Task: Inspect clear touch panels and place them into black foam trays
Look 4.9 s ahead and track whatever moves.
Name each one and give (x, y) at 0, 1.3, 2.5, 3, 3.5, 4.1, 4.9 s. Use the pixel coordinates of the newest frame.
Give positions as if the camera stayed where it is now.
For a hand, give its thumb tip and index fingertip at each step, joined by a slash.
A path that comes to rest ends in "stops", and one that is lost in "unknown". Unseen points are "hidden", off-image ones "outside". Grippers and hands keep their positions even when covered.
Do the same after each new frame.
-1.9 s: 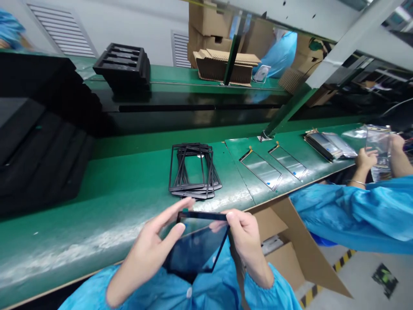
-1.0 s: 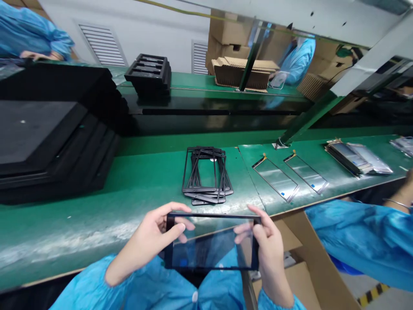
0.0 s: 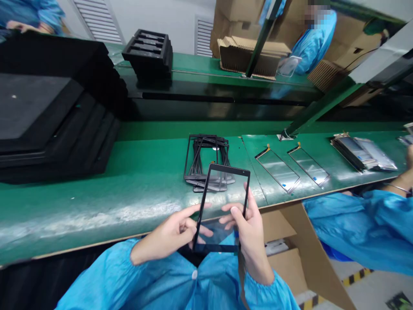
clear touch panel with black frame: (221, 209) (216, 219) (221, 214) (221, 217) (216, 219) (199, 231) (192, 244)
left hand: (201, 228)/(207, 204) (201, 228)/(206, 197) (177, 210)/(188, 204) (173, 207)/(182, 200) (169, 207)/(181, 196) (185, 213)/(196, 199) (178, 207)/(185, 200)
right hand: (232, 204)/(245, 186) (227, 210)/(240, 190) (225, 223)/(228, 212) (223, 227)/(229, 215) (220, 229)/(224, 217) (201, 237)/(201, 226) (223, 207)/(219, 199)

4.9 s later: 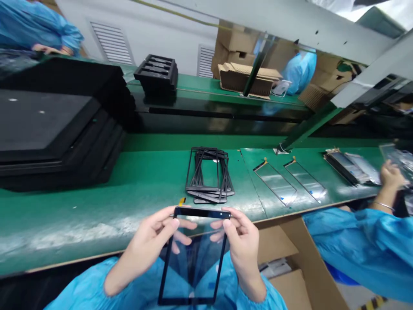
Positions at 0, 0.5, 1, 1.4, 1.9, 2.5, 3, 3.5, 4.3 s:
clear touch panel with black frame: (195, 256) (43, 132) (26, 117) (13, 116) stops
clear touch panel with ribbon cable: (276, 184) (276, 184) (276, 184) (271, 195) (268, 222) (216, 247) (213, 244) (209, 241) (208, 239)
black plastic bezel frame: hidden hidden (207, 175) (202, 172) (191, 193) (203, 236) (204, 236) (207, 238) (209, 239)
left hand: (183, 216)/(189, 210) outside outside (194, 146)/(192, 145) (174, 165)/(175, 151) (183, 213)/(187, 197) (184, 212)/(187, 197) (186, 215)/(188, 200) (185, 213)/(187, 196)
right hand: (226, 216)/(221, 209) (225, 204)/(225, 192) (270, 194)/(269, 189) (261, 216)/(266, 203) (284, 224)/(290, 207) (227, 235)/(231, 214) (223, 237)/(231, 219) (223, 236)/(229, 217) (221, 238)/(227, 216)

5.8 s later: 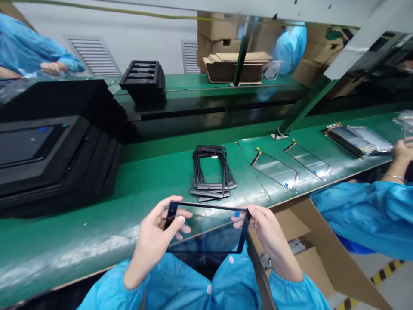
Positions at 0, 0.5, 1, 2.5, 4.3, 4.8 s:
clear touch panel with ribbon cable: (206, 228) (209, 235) (212, 245) (212, 237) (5, 115) (27, 113)
black plastic bezel frame: (206, 228) (209, 235) (212, 245) (212, 237) (5, 115) (27, 113)
clear touch panel with ribbon cable: (276, 170) (276, 170) (276, 170) (276, 170) (276, 170) (270, 180)
left hand: (185, 213)/(178, 199) (182, 219)/(175, 205) (201, 223)/(206, 221) (196, 217)/(197, 204) outside (200, 153)/(198, 149)
right hand: (248, 204)/(239, 211) (252, 207)/(241, 211) (244, 220)/(241, 217) (250, 201)/(239, 195) unknown

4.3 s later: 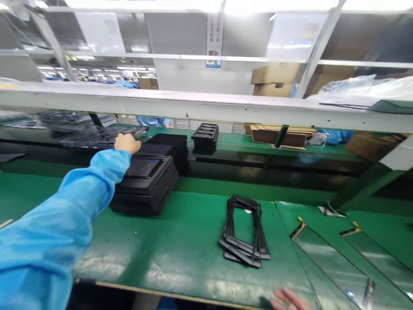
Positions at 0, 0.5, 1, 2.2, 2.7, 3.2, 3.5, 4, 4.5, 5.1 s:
clear touch panel with ribbon cable: (146, 150) (156, 150) stops
black plastic bezel frame: (146, 150) (156, 150) stops
clear touch panel with ribbon cable: (330, 263) (322, 268) outside (247, 304) (245, 300) (243, 292) (246, 309) (247, 305) (238, 284) (236, 284)
black plastic bezel frame: (243, 229) (240, 225) (240, 232) (243, 308) (245, 309) (244, 303) outside outside (233, 296) (229, 297)
left hand: (153, 135)/(150, 133) (237, 200)/(236, 196) (235, 203)/(236, 196) (227, 260)/(229, 243) (227, 259)/(228, 240) (226, 259)/(227, 242) (226, 276)/(229, 258) (229, 283)/(235, 259) (219, 260)/(215, 245) (214, 261)/(210, 243)

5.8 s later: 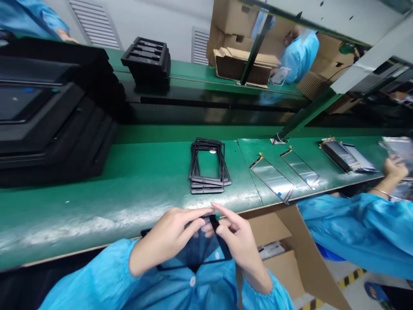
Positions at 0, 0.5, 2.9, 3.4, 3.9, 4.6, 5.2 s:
clear touch panel with ribbon cable: (190, 241) (199, 245) hidden hidden (49, 51) stops
black plastic bezel frame: (190, 241) (199, 245) hidden hidden (49, 51) stops
clear touch panel with ribbon cable: (272, 178) (272, 178) (272, 178) (272, 178) (277, 178) (270, 214) (213, 243)
black plastic bezel frame: hidden hidden hidden (207, 172) (204, 164) (202, 195) (206, 222)
left hand: (203, 221)/(214, 211) (195, 212)/(200, 207) unknown
right hand: (218, 221)/(212, 206) (235, 204)/(222, 211) unknown

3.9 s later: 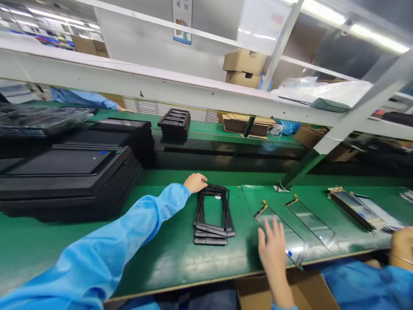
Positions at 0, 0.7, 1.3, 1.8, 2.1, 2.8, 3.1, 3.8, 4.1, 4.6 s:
clear touch panel with ribbon cable: (281, 232) (276, 278) (215, 302) (210, 285) (210, 281) (207, 279) (213, 289) (209, 286) (207, 272) (211, 272)
black plastic bezel frame: (212, 209) (208, 246) (210, 282) (215, 288) (216, 289) (212, 296) outside (203, 300) (200, 285) (200, 287)
left hand: (209, 185)/(208, 182) (203, 212)/(205, 199) (194, 246)/(197, 229) (197, 250)/(199, 231) (197, 248)/(199, 229) (198, 256)/(200, 239) (196, 264)/(199, 248) (200, 264)/(207, 242) (187, 250)/(184, 234) (183, 251)/(180, 230)
right hand: (255, 232)/(257, 225) (283, 284)/(290, 266) (230, 284)/(238, 259) (229, 281)/(241, 257) (227, 282)/(241, 256) (241, 270)/(245, 245) (238, 258)/(234, 253) (234, 266)/(225, 266) (248, 262)/(238, 277) (248, 268)/(242, 260)

